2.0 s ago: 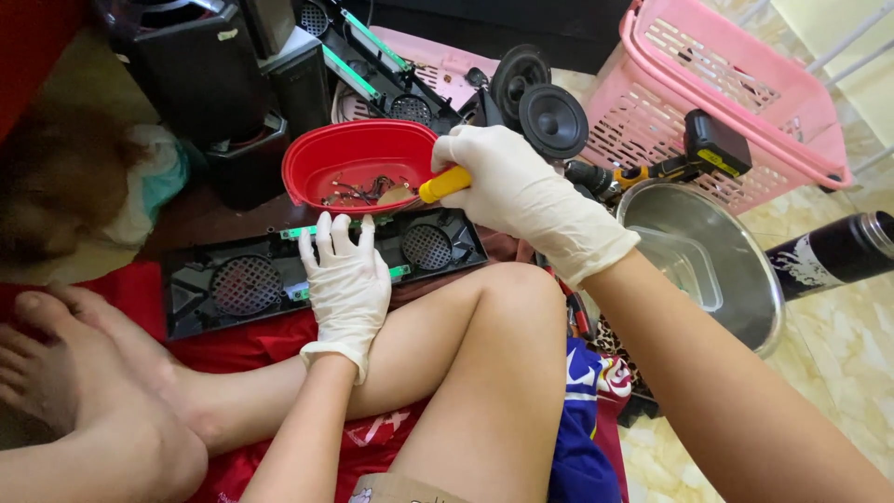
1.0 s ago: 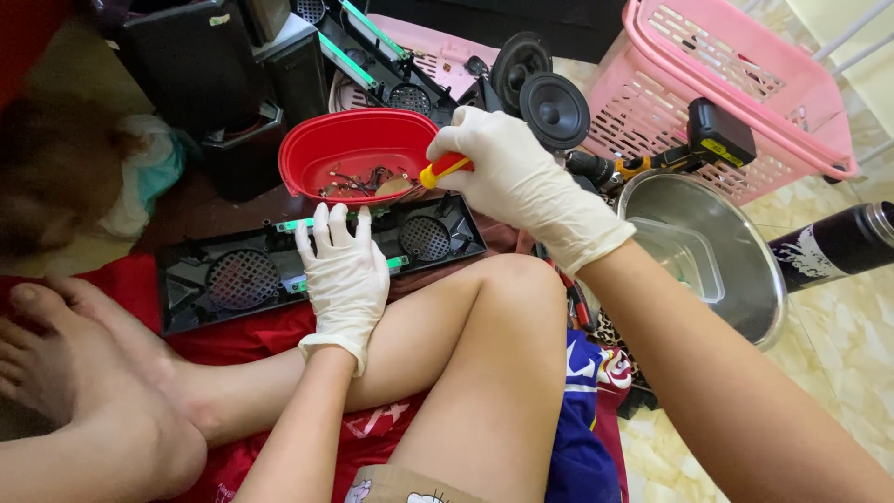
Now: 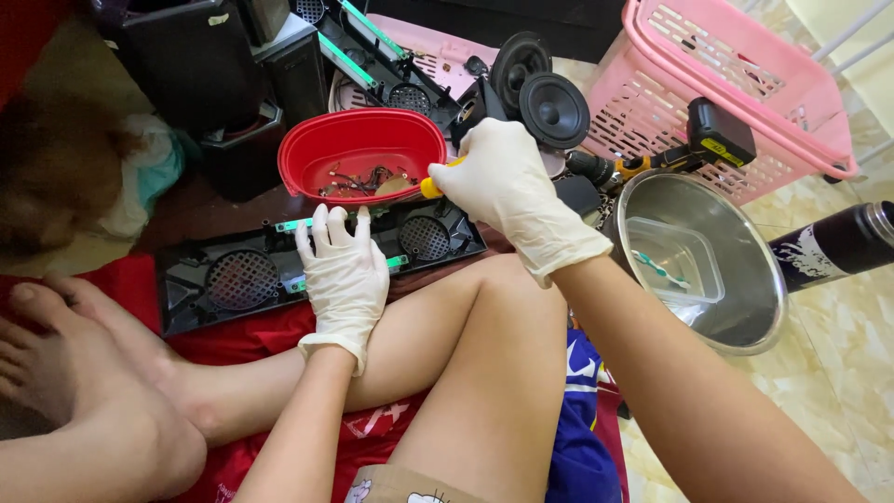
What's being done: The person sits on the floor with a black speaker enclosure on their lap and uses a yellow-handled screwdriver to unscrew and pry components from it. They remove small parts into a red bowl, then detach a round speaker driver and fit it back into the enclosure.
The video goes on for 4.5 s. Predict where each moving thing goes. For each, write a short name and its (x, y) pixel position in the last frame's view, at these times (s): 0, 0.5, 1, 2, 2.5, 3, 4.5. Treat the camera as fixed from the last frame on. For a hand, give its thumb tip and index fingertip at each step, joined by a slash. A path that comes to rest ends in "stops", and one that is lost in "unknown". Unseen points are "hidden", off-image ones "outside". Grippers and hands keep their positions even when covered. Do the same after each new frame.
yellow-handled screwdriver: (427, 189) (423, 185) (422, 184) (420, 176) (403, 175) (426, 171) (420, 169)
right hand: (434, 171)/(458, 168) (430, 200)/(428, 169) (441, 193)/(428, 149) (439, 185)/(425, 159) (403, 172)/(413, 145) (449, 174)/(437, 137) (438, 170)/(419, 150)

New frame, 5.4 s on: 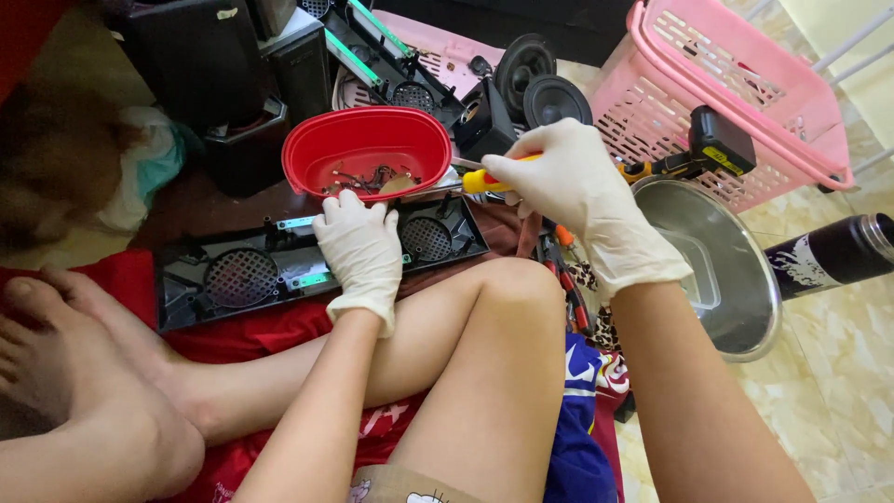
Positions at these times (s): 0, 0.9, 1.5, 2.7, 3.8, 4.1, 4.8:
yellow-handled screwdriver: (471, 182) (473, 107) (482, 168) (487, 148) (464, 284) (429, 309) (445, 307)
long black speaker enclosure panel: (321, 263) (317, 256) (314, 263) (328, 253) (339, 250) (339, 230) (323, 244)
red oval plastic bowl: (366, 154) (366, 154) (356, 159) (409, 123) (390, 157) stops
left hand: (398, 217)/(384, 216) (387, 217)/(377, 212) (323, 225)/(261, 187) (353, 221)/(316, 202) (384, 225)/(391, 198) (374, 228)/(379, 196) (363, 234)/(366, 204)
right hand: (496, 167)/(502, 171) (502, 127)/(482, 136) (444, 155)/(447, 185) (452, 154)/(465, 153) (454, 292)/(443, 306) (438, 322)/(418, 319) (448, 326)/(443, 311)

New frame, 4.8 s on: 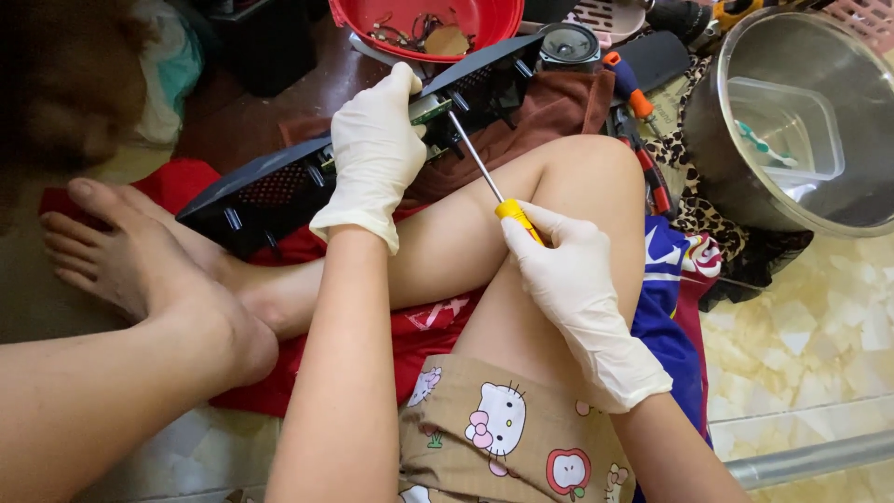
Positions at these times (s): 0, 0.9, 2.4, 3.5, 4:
yellow-handled screwdriver: (507, 208) (509, 214) (515, 194) (480, 185) (487, 176)
long black speaker enclosure panel: (366, 144) (367, 146) (367, 144) (343, 104) (343, 106)
left hand: (409, 131)/(410, 91) (406, 135)/(411, 95) (431, 135)/(423, 73) (402, 111)/(416, 56) (423, 84)/(411, 70)
right hand: (511, 229)/(505, 213) (513, 234)/(516, 214) (514, 226)/(533, 213) (476, 217)/(494, 183) (494, 196)/(483, 196)

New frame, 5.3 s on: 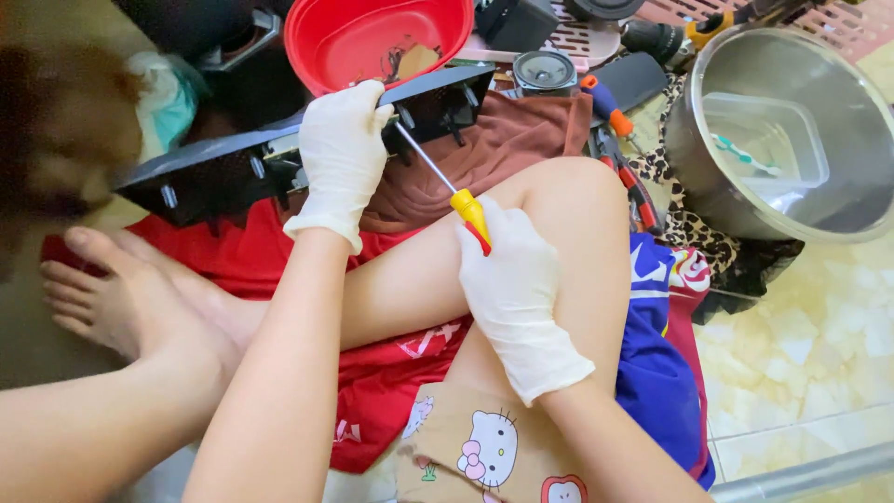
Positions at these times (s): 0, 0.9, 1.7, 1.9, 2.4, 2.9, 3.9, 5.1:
yellow-handled screwdriver: (462, 201) (451, 211) (448, 209) (458, 206) (442, 211) (453, 207) (443, 207) (530, 153)
left hand: (381, 115)/(378, 91) (397, 111)/(375, 101) (384, 96)/(375, 99) (370, 135)/(379, 95) (367, 133)/(373, 84) (369, 137)/(372, 95) (369, 138)/(373, 89) (303, 131)/(304, 122)
right hand: (464, 230)/(478, 202) (451, 243)/(465, 214) (455, 243)/(469, 215) (461, 241)/(471, 188) (471, 217)/(449, 228) (455, 240)/(475, 224) (448, 225)/(459, 248) (564, 165)/(523, 186)

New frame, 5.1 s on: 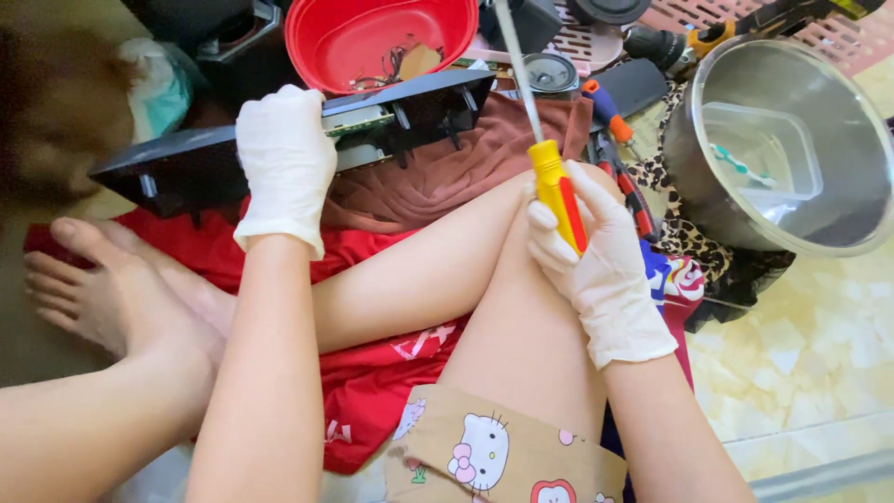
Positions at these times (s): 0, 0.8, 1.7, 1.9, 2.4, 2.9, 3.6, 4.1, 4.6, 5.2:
yellow-handled screwdriver: (543, 154) (635, 145) (577, 152) (549, 150) (504, 128) (498, 118) stops
long black speaker enclosure panel: (300, 142) (309, 189) (323, 174) (310, 177) stops
left hand: (310, 122)/(312, 113) (336, 162)/(309, 147) (368, 137)/(324, 119) (368, 124)/(326, 119) (366, 135)/(331, 126) (364, 140)/(332, 123) (357, 148)/(328, 121) (348, 149)/(321, 121) (357, 150)/(328, 122) (356, 151)/(328, 121)
right hand: (578, 168)/(535, 187) (630, 164)/(586, 175) (596, 149)/(622, 168) (576, 146)/(602, 158) (542, 142)/(574, 138) (490, 145)/(518, 132) (488, 144)/(521, 135) (520, 72)/(593, 52) (524, 93)/(573, 80) (573, 75)/(586, 82)

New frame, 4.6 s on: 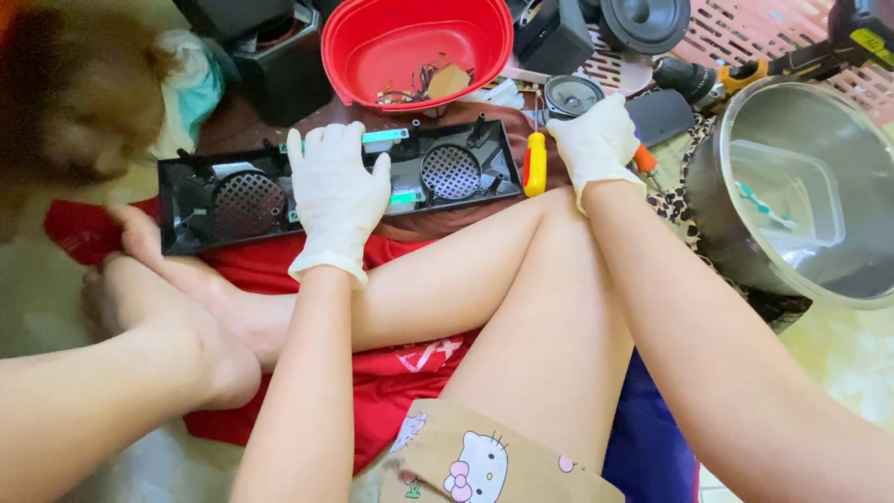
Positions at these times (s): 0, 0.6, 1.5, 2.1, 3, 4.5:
yellow-handled screwdriver: (536, 141) (536, 141) (536, 141) (536, 141) (536, 141) (521, 157)
small silver-framed speaker driver: (573, 96) (575, 101) (581, 78) (670, 115) (495, 165) (387, 177)
left hand: (387, 159)/(362, 129) (386, 159)/(362, 128) (384, 100)/(367, 84) (492, 151)/(482, 133) (445, 82)/(489, 74) (352, 87)/(428, 49)
right hand: (555, 116)/(604, 107) (604, 102)/(616, 110) (618, 91)/(607, 101) (700, 136)/(674, 148) (497, 202)/(505, 207) (523, 116)/(516, 135)

